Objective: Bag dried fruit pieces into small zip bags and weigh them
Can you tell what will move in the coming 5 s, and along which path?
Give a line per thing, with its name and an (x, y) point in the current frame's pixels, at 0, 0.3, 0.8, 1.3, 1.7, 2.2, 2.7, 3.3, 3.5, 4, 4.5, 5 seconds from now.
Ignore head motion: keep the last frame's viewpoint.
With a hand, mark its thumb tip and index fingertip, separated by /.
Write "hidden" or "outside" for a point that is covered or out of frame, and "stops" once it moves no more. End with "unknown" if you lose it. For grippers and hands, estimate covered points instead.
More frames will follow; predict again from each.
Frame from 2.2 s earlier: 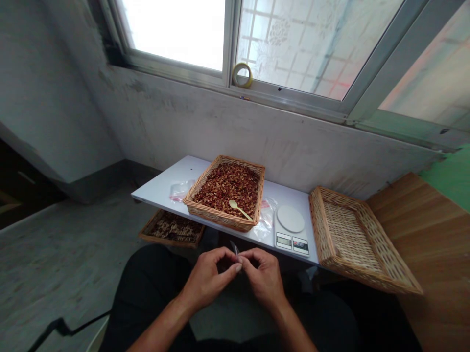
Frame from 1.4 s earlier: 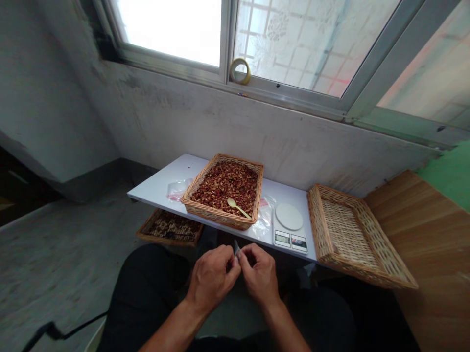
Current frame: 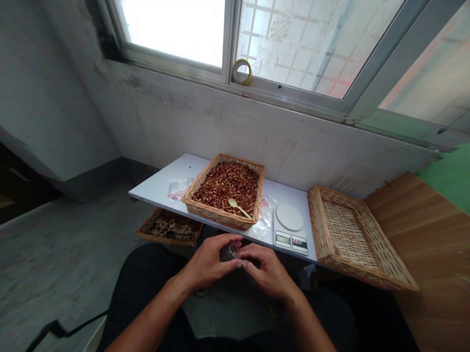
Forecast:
small clear zip bag: (234, 252) (233, 247) (210, 213) (211, 183) (205, 181) (204, 183) (204, 183) (206, 184) (211, 185) (216, 189) (212, 187) (211, 185)
pale yellow plastic spoon: (238, 207) (238, 207) (236, 206) (238, 200) (236, 204) (226, 204) (221, 203) (226, 192) (234, 188) (228, 181) (234, 192) (232, 192)
left hand: (242, 263)/(245, 239) (239, 257)/(241, 235) (217, 216)/(216, 203) (215, 184)/(210, 175) (211, 181)/(206, 175) (212, 183)/(206, 177) (210, 182)/(205, 177) (214, 186)/(207, 177) (217, 189)/(211, 179) (221, 193)/(217, 182) (219, 190)/(215, 181) (218, 189)/(214, 180)
right hand: (243, 261)/(235, 257) (243, 252)/(235, 252) (246, 211)/(245, 211) (245, 207)/(245, 209) (246, 205)/(243, 210) (230, 203)/(230, 209) (226, 203)/(226, 205) (232, 190)/(229, 194) (238, 187)/(236, 191) (232, 179)/(231, 182) (240, 186)/(238, 189) (237, 192)/(232, 193)

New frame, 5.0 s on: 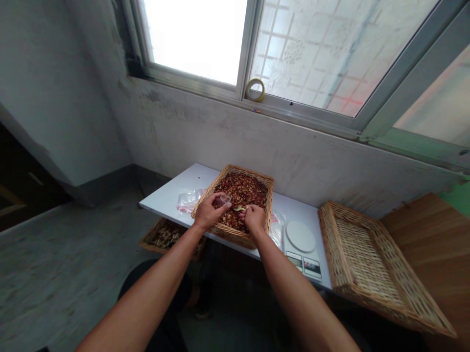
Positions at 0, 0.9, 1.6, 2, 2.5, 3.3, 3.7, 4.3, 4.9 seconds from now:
small clear zip bag: (223, 200) (227, 205) (226, 205) (226, 204) (225, 204) (226, 205) (227, 205) (226, 207) (238, 207)
pale yellow plastic spoon: (243, 208) (234, 203) (248, 211) (246, 210) (245, 207) (241, 201) (239, 203) (246, 215) (253, 226)
left hand: (230, 205)/(226, 195) (232, 209)/(228, 197) (231, 208)/(226, 198) (231, 208)/(226, 198) (229, 208)/(226, 198) (231, 210)/(228, 199) (232, 210)/(228, 199) (232, 214)/(231, 200) (231, 213)/(233, 212)
right hand: (248, 207)/(243, 208) (240, 207)/(234, 205) (252, 209)/(248, 210) (250, 209)/(247, 210) (249, 207)/(246, 207) (243, 207)/(238, 204) (247, 209)/(240, 204) (231, 208)/(233, 207) (245, 202)/(245, 209)

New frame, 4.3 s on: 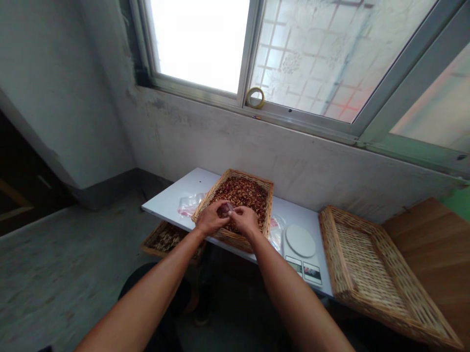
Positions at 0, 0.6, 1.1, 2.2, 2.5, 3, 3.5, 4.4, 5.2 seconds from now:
small clear zip bag: (226, 209) (238, 210) (300, 229) (303, 241) (303, 241) (302, 239) (369, 270) (360, 283) (360, 283)
pale yellow plastic spoon: (246, 218) (253, 230) stops
small clear zip bag: hidden hidden hidden hidden hidden hidden hidden (279, 247) (261, 277)
left hand: (232, 217)/(230, 203) (231, 216)/(232, 215) (234, 216)/(233, 212) (234, 216)/(232, 213) (234, 216)/(232, 213) (234, 216)/(232, 213) (234, 216)/(232, 213) (232, 212)/(231, 212) (255, 275)/(251, 284)
right hand: (231, 210)/(233, 210) (244, 205)/(245, 212) (302, 221)/(304, 226) (323, 233)/(320, 238) (301, 240)/(304, 236) (305, 237)/(302, 233) (371, 266)/(371, 262) (278, 265)/(272, 258) (276, 287)/(271, 282)

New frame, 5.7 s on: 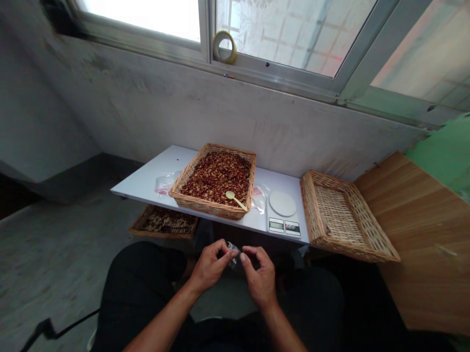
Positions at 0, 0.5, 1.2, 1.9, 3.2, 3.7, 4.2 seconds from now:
small clear zip bag: (234, 254) (237, 251) (241, 257) (239, 256) (233, 252) (236, 249) (219, 247)
left hand: (235, 251)/(229, 259) (235, 255)/(231, 263) (231, 251)/(237, 261) (236, 262)/(232, 269) (231, 259)/(230, 266) (219, 247)/(217, 243) (207, 244)/(207, 243)
right hand: (245, 255)/(244, 249) (247, 258)/(245, 252) (253, 253)/(250, 249) (239, 257)/(241, 257) (236, 258)/(238, 254) (243, 254)/(242, 256) (249, 246)/(248, 250)

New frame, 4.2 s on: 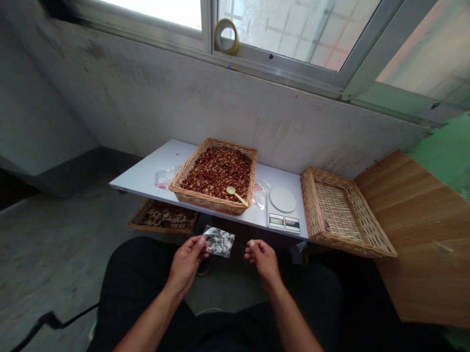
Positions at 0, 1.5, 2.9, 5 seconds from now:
pale yellow plastic spoon: (236, 195) (236, 195) (235, 195) (218, 182)
small clear zip bag: (219, 242) (231, 248) (196, 219) (178, 232)
left hand: (207, 239)/(207, 238) (230, 253)/(234, 235) (207, 222)/(205, 210) (193, 231)/(185, 226)
right hand: (249, 241)/(248, 245) (236, 245)/(235, 244) (242, 202)/(242, 197) (216, 182)/(217, 186)

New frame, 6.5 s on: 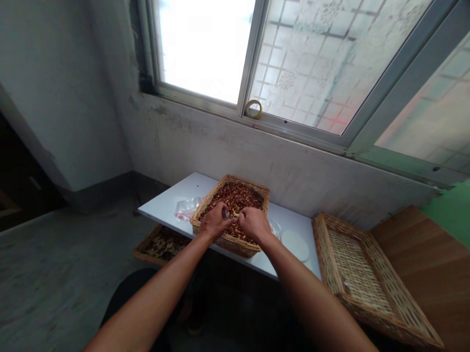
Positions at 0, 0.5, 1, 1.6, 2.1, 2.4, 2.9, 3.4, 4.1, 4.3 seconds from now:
pale yellow plastic spoon: (237, 216) (238, 212) (251, 234) (250, 235) (250, 235) (250, 235) (250, 235) (250, 235) (250, 234) (250, 226)
small clear zip bag: (226, 214) (226, 213) (227, 213) (228, 212) (235, 215) (236, 215) (234, 216) (231, 218) (227, 211) (228, 211)
left hand: (232, 217)/(227, 210) (233, 216)/(225, 210) (233, 217)/(225, 209) (232, 220)/(227, 206) (228, 216)/(231, 213) (232, 221)/(234, 216) (236, 226)/(233, 208) (233, 223)/(234, 208) (231, 214)/(228, 206) (231, 214)/(228, 206)
right hand: (242, 214)/(241, 220) (244, 216)/(241, 216) (253, 229)/(252, 228) (237, 212)/(235, 214) (244, 212)/(240, 212) (244, 212)/(241, 214) (243, 213)/(242, 215) (237, 219)/(238, 215) (253, 234)/(256, 238) (253, 226)/(254, 231)

